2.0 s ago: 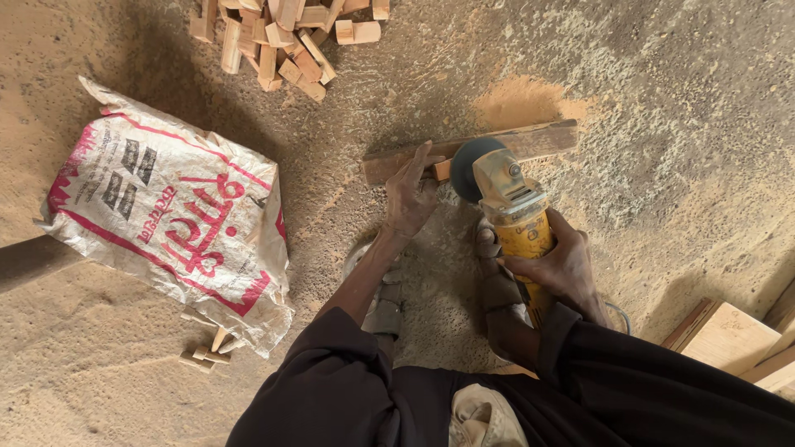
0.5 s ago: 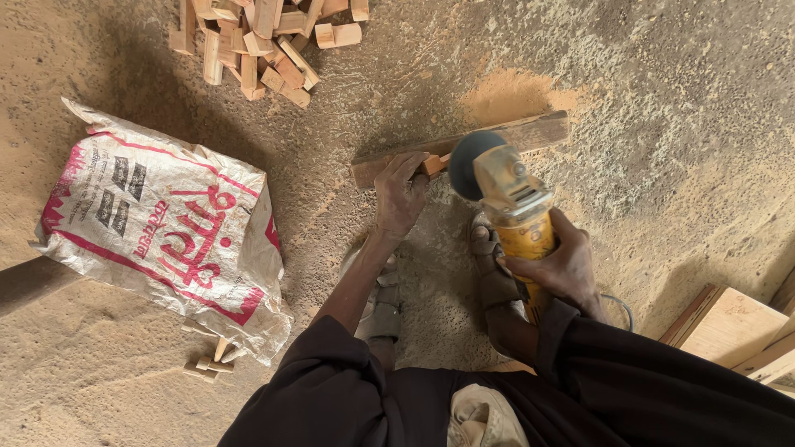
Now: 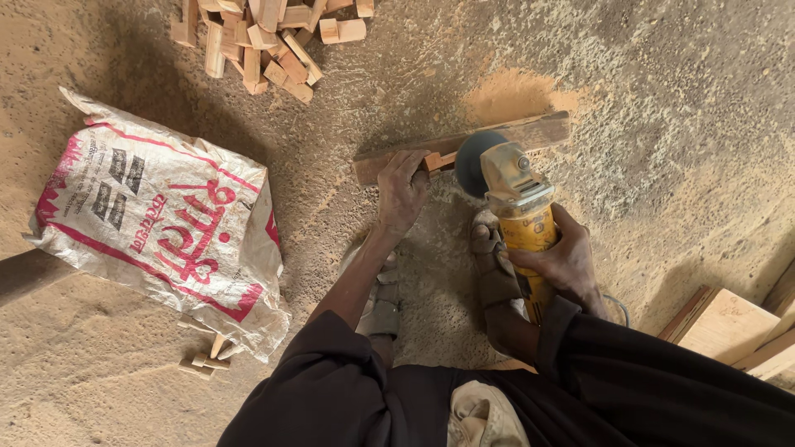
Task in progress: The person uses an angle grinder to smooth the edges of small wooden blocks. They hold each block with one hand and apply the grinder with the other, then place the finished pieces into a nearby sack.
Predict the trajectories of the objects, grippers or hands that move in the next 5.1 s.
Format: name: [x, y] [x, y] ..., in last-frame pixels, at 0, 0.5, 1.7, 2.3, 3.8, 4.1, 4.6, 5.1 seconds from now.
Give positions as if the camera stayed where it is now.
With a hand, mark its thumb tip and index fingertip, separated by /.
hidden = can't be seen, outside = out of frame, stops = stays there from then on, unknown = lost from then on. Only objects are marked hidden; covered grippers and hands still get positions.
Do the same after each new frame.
yellow angle grinder: [519, 209] [505, 207] [515, 208] [525, 206] [523, 208] [506, 211] [499, 208] [496, 207]
right hand: [509, 254]/[524, 217] [494, 256]/[512, 213] [504, 256]/[521, 218] [511, 251]/[528, 214] [510, 257]/[528, 219] [498, 260]/[518, 218] [494, 259]/[513, 214] [491, 257]/[509, 211]

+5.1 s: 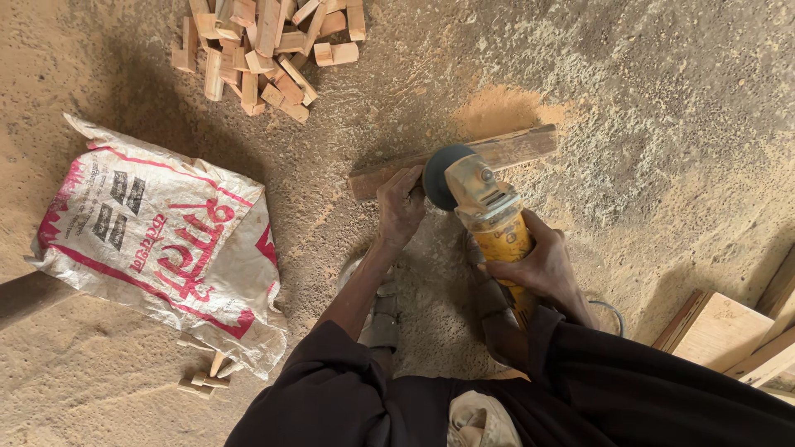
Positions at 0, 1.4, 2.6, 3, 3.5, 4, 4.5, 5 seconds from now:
yellow angle grinder: [491, 217] [503, 216] [513, 215] [508, 212] [515, 216] [517, 219] [520, 221] [525, 220]
left hand: [417, 188]/[426, 165] [407, 188]/[416, 164] [404, 187]/[410, 163] [403, 191]/[409, 166] [394, 193]/[402, 170] [397, 185]/[408, 162] [414, 189]/[407, 169] [421, 184]/[419, 156]
right hand: [488, 267]/[504, 221] [495, 265]/[512, 225] [501, 262]/[516, 226] [498, 261]/[513, 221] [502, 260]/[519, 225] [505, 267]/[521, 231] stops

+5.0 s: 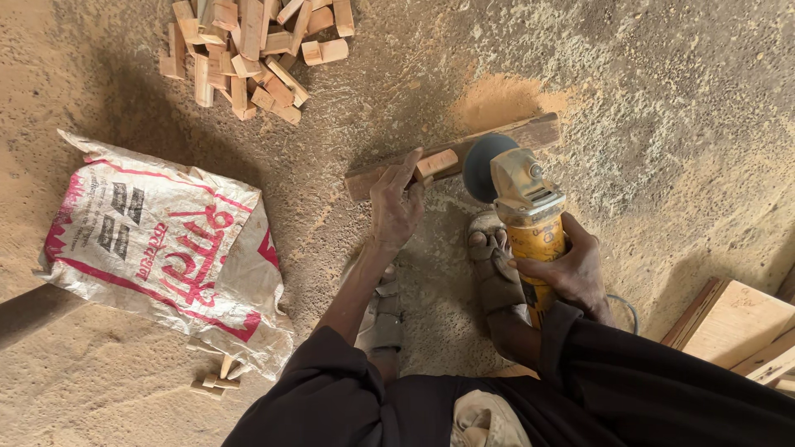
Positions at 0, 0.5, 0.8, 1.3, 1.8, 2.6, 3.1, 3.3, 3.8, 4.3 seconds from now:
yellow angle grinder: [529, 212] [525, 212] [541, 212] [554, 215] [520, 216] [521, 212] [510, 212] [529, 208] [531, 208] [527, 214]
small notched wooden block: [435, 164] [443, 158] [447, 143] [440, 148] [444, 174] [447, 172] [439, 172] [447, 168] [445, 169] [435, 166]
left hand: [422, 179]/[419, 151] [428, 179]/[426, 156] [428, 172]/[432, 148] [438, 158]/[442, 139] [430, 182]/[439, 161] [433, 180]/[440, 159] [430, 179]/[437, 158] [429, 180]/[436, 159] [425, 183]/[431, 158] [416, 184]/[423, 156]
right hand: [515, 264]/[531, 224] [512, 263]/[531, 225] [523, 260]/[541, 222] [533, 263]/[552, 230] [510, 268]/[528, 228] [511, 264]/[530, 223] [504, 263]/[521, 219] [515, 256]/[535, 217] [516, 257]/[537, 219] [512, 264]/[533, 229]

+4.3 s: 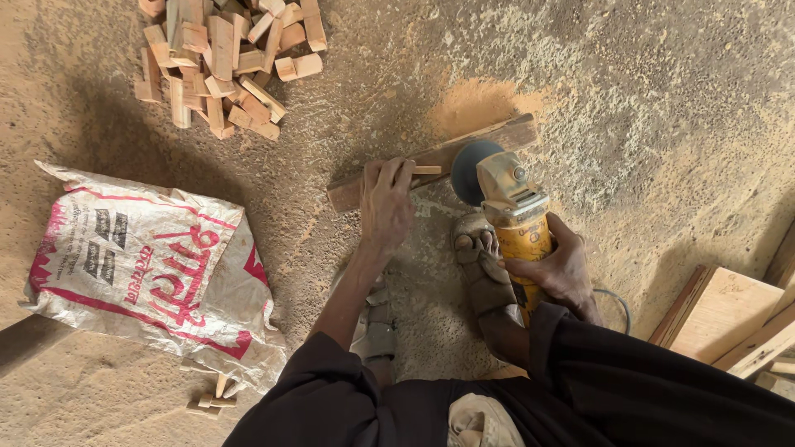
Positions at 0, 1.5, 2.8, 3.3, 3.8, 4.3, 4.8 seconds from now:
yellow angle grinder: [514, 214] [512, 215] [509, 216] [512, 217] [497, 221] [494, 217] [487, 214]
right hand: [502, 264]/[521, 228] [506, 270]/[516, 226] [506, 269]/[516, 226] [502, 267]/[518, 228] [489, 264]/[505, 222] [489, 262]/[507, 211] [485, 261]/[502, 207]

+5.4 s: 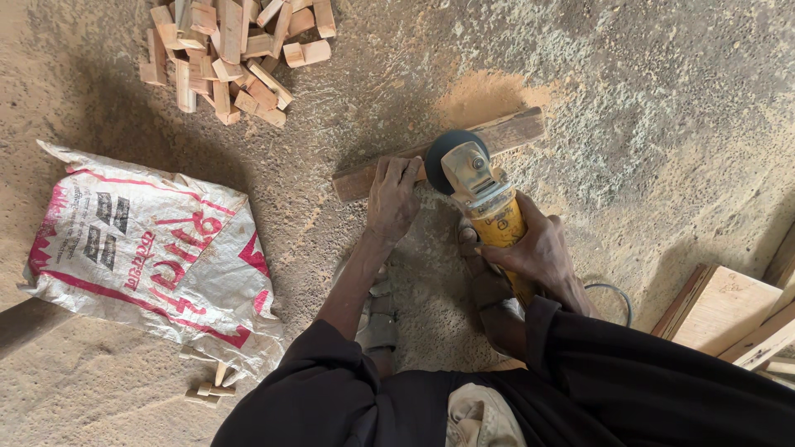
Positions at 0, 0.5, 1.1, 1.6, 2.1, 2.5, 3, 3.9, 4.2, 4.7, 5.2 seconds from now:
yellow angle grinder: [486, 204] [483, 199] [508, 206] [494, 208] [508, 205] [518, 207] [517, 211] [489, 214] [501, 213] [507, 208] [518, 210]
small notched wooden block: [420, 171] [417, 171] [429, 171] [425, 173] [432, 170] [424, 168] [399, 159] [420, 172] [425, 168] stops
left hand: [407, 185]/[417, 157] [406, 184]/[415, 157] [408, 185]/[416, 159] [407, 185]/[417, 159] [408, 190]/[417, 159] [406, 187]/[408, 159] [385, 167]/[402, 153] [407, 182]/[414, 163] stops
right hand: [485, 251]/[504, 195] [483, 245]/[504, 189] [498, 252]/[519, 213] [491, 254]/[510, 205] [498, 252]/[519, 211] [504, 253]/[526, 218] [499, 253]/[524, 219] [485, 260]/[504, 207] [490, 259]/[510, 207] [496, 255]/[516, 211] [507, 263]/[522, 224]

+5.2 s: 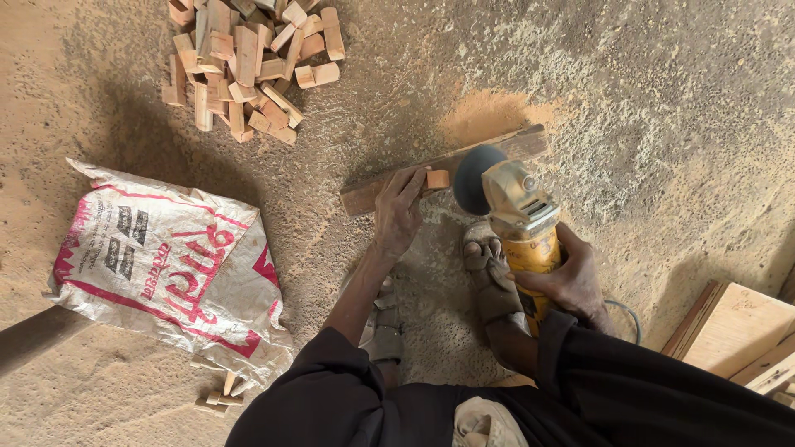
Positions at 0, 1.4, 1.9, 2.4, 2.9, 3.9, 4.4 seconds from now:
yellow angle grinder: [524, 223] [518, 226] [523, 226] [523, 228] [524, 230] [541, 227] [528, 224]
small notched wooden block: [435, 180] [434, 188] [434, 189] [433, 191] [432, 195] [428, 185] [389, 182]
left hand: [416, 191]/[425, 167] [426, 195]/[437, 176] [420, 194]/[435, 177] [420, 193]/[437, 179] [425, 194]/[443, 182] [420, 190]/[430, 176] [396, 196]/[392, 171]
right hand: [513, 277]/[528, 238] [515, 278]/[525, 233] [518, 280]/[527, 235] [523, 284]/[530, 235] [523, 286]/[529, 235] [526, 278]/[547, 245] [509, 267]/[540, 229]

